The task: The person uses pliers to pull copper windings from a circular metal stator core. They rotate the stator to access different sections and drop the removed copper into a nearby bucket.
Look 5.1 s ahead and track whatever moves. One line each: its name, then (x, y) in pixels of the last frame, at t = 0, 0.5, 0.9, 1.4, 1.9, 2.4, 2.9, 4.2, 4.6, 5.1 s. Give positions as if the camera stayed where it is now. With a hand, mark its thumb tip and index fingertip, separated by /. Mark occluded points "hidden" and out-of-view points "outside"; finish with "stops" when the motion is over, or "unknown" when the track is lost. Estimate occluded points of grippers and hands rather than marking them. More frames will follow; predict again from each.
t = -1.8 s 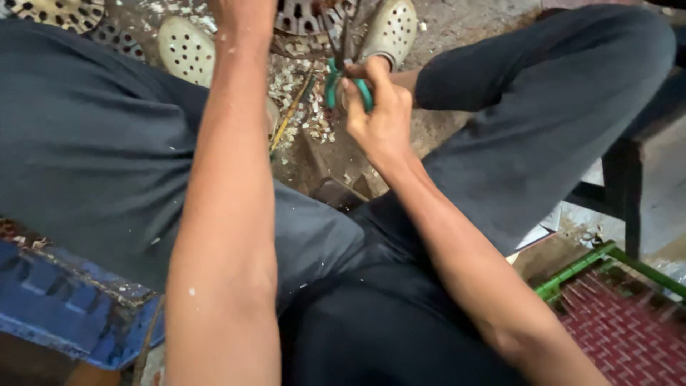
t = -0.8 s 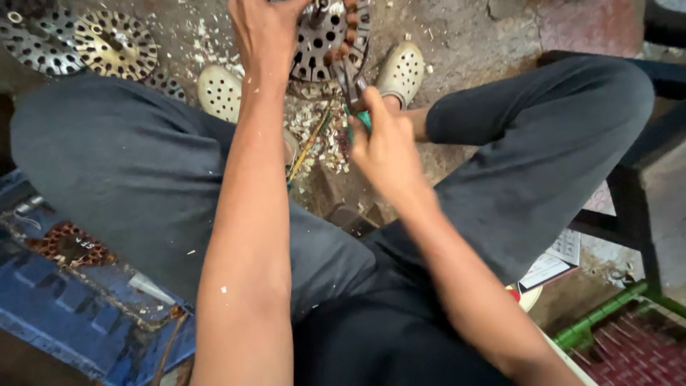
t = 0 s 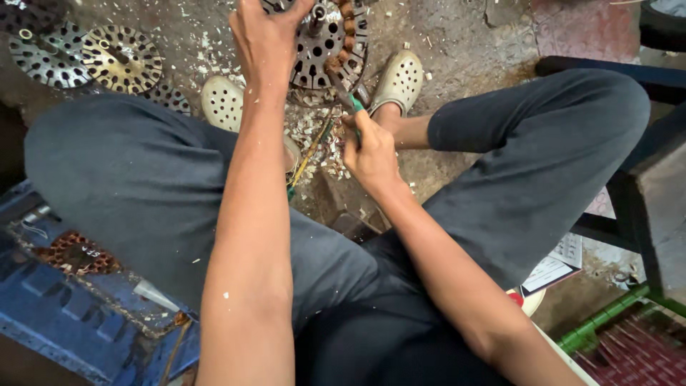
green-handled pliers: (350, 101) (359, 104) (347, 103) (345, 102) (348, 99) (367, 91) (352, 105) (405, 126) outside (420, 28)
metal stator core with partial copper windings: (315, 39) (318, 32) (314, 30) (318, 32) (318, 27) (318, 28) (313, 31) (309, 34) (307, 31) (300, 29)
right hand: (351, 128)/(353, 118) (357, 107)/(365, 97) (344, 111)/(354, 109) (337, 112)/(360, 93) (360, 108)/(338, 121) (372, 117)/(389, 82) (375, 110)/(350, 123) (412, 137)/(399, 143) (426, 23)/outside (427, 63)/(434, 20)

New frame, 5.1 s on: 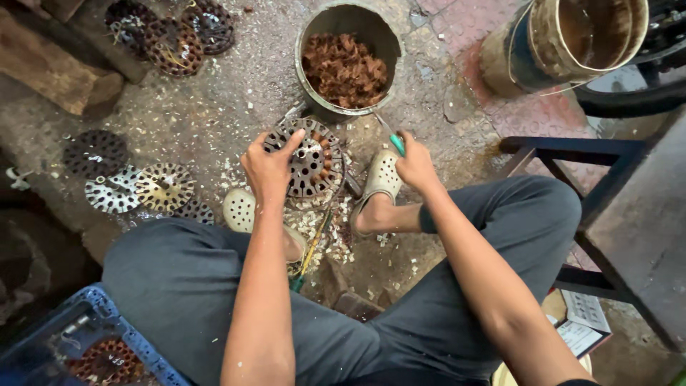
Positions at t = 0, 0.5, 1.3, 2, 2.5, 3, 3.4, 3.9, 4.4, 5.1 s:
green-handled pliers: (392, 136) (376, 113) (360, 214) (358, 197) (354, 180) (362, 189) (350, 216) (357, 209) (360, 205) (354, 209)
metal stator core with partial copper windings: (301, 158) (304, 162) (310, 160) stops
left hand: (301, 132)/(278, 136) (302, 136)/(275, 138) (306, 135)/(285, 137) (312, 130)/(276, 131) (312, 134)/(278, 134) (315, 134)/(279, 133) (316, 133)/(283, 131) (314, 133)/(281, 134) (313, 130)/(278, 133) (306, 131)/(284, 134)
right hand: (403, 159)/(402, 129) (383, 146)/(375, 120) (379, 244)/(361, 221) (362, 211)/(367, 211) (351, 184)/(360, 192) (376, 209)/(357, 190) (357, 241)/(348, 192) (370, 226)/(356, 218) (356, 216)/(358, 206) (346, 219)/(356, 229)

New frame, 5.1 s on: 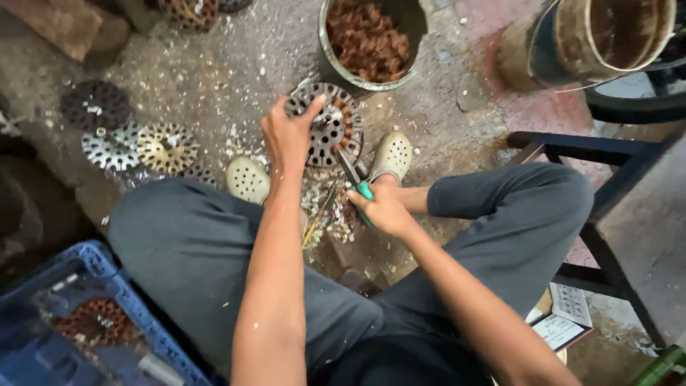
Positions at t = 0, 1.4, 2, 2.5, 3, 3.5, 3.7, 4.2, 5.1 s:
green-handled pliers: (359, 184) (361, 176) (378, 144) (379, 238) (390, 213) (392, 208) (398, 205) (436, 224) (629, 326)
metal stator core with partial copper windings: (323, 124) (325, 119) (325, 121) (316, 110) (314, 112) (318, 118) (312, 112) (336, 135) (364, 117)
left hand: (322, 94)/(297, 96) (326, 95)/(289, 96) (323, 96)/(288, 98) (311, 82)/(296, 91) (294, 83)/(283, 80) (310, 73)/(304, 95) (259, 63)/(280, 86) (279, 118)/(311, 111) (304, 79)/(343, 70)
right hand: (351, 193)/(358, 204) (379, 188)/(349, 186) (404, 147)/(388, 129) (386, 254)/(377, 253) (390, 241)/(381, 224) (389, 233)/(380, 217) (394, 237)/(386, 210) (424, 266)/(419, 224) (490, 310)/(518, 265)

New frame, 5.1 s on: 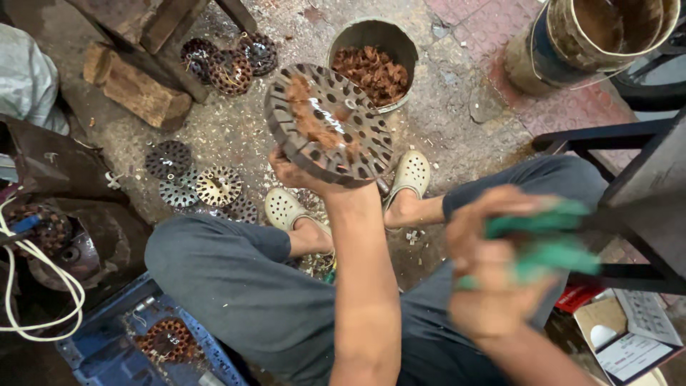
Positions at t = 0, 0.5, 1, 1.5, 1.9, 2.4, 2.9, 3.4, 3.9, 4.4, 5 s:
green-handled pliers: (541, 238) (376, 240) (479, 259) (562, 256) (429, 265) (425, 259) (419, 233) (437, 225) (441, 226) (433, 227) (458, 235)
metal stator core with partial copper windings: (330, 125) (332, 134) (324, 138) (330, 156) (334, 180) (344, 205) (350, 203) (364, 207) (357, 201) (346, 202) (363, 208)
left hand: (278, 106)/(306, 95) (295, 108)/(323, 97) (277, 106)/(304, 94) (299, 119)/(325, 107) (309, 146)/(334, 135) (319, 169)/(342, 158) (299, 174)/(319, 159) (324, 170)/(349, 172) (317, 186)/(322, 205) (296, 179)/(307, 204) (302, 180)/(314, 218)
right hand: (423, 246)/(441, 205) (384, 273)/(388, 235) (436, 267)/(454, 230) (410, 259)/(431, 217) (418, 317)/(397, 281) (432, 288)/(414, 238) (478, 250)/(428, 197) (484, 241)/(452, 210) (452, 259)/(471, 230) (440, 262)/(446, 222) (499, 257)/(480, 226)

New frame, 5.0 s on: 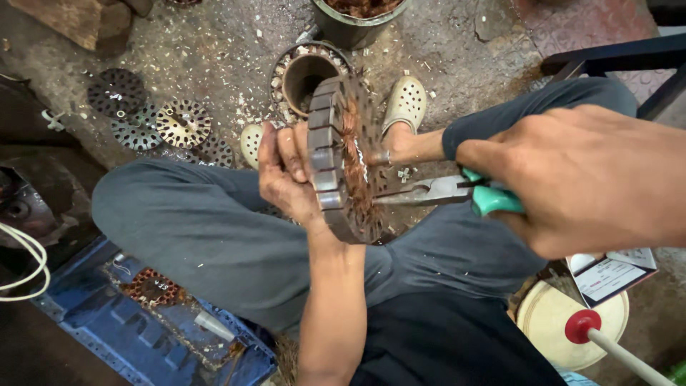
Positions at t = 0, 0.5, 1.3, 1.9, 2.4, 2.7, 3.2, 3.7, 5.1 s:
green-handled pliers: (463, 189) (433, 177) (447, 205) (472, 219) (427, 168) (425, 168) (401, 141) (446, 196) (404, 237)
metal stator core with partial copper windings: (347, 160) (324, 147) (356, 164) (365, 182) (338, 127) (344, 121) (328, 109) (304, 141) (346, 147)
left hand: (268, 127)/(288, 176) (232, 153)/(274, 186) (329, 107)/(339, 145) (294, 117)/(306, 158) (298, 200)/(252, 136) (318, 186)/(261, 119) (255, 92)/(286, 124) (250, 109)/(270, 119) (267, 103)/(285, 154)
right hand: (513, 216)/(490, 177) (442, 214)/(458, 188) (490, 220)/(441, 157) (543, 223)/(495, 192) (446, 194)/(455, 170) (436, 196)/(445, 170) (423, 169)/(432, 145) (435, 221)/(407, 213) (404, 264)/(374, 255)

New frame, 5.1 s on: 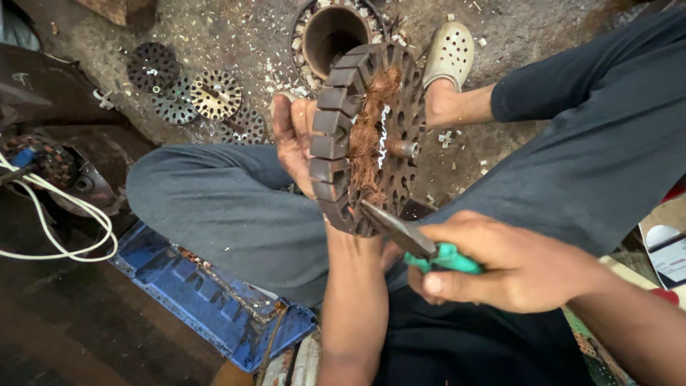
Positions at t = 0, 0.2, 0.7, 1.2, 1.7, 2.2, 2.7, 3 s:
green-handled pliers: (427, 252) (414, 263) (415, 275) (403, 296) (456, 308) (428, 235) (424, 207) (415, 247)
metal stator core with partial copper windings: (367, 139) (360, 135) (348, 142) (340, 160) (381, 166) (342, 156) (330, 150) (334, 158)
left hand: (276, 96)/(300, 150) (261, 100)/(288, 145) (256, 115)/(285, 157) (226, 145)/(263, 186) (278, 120)/(315, 171) (224, 148)/(264, 192) (200, 177)/(262, 208) (215, 150)/(257, 193)
right hand: (424, 287)/(393, 268) (421, 294)/(385, 293) (456, 308)/(372, 321) (413, 315)/(405, 342) (502, 300)/(501, 379) (430, 260)/(421, 198) (409, 226)/(425, 182) (400, 282)/(404, 296)

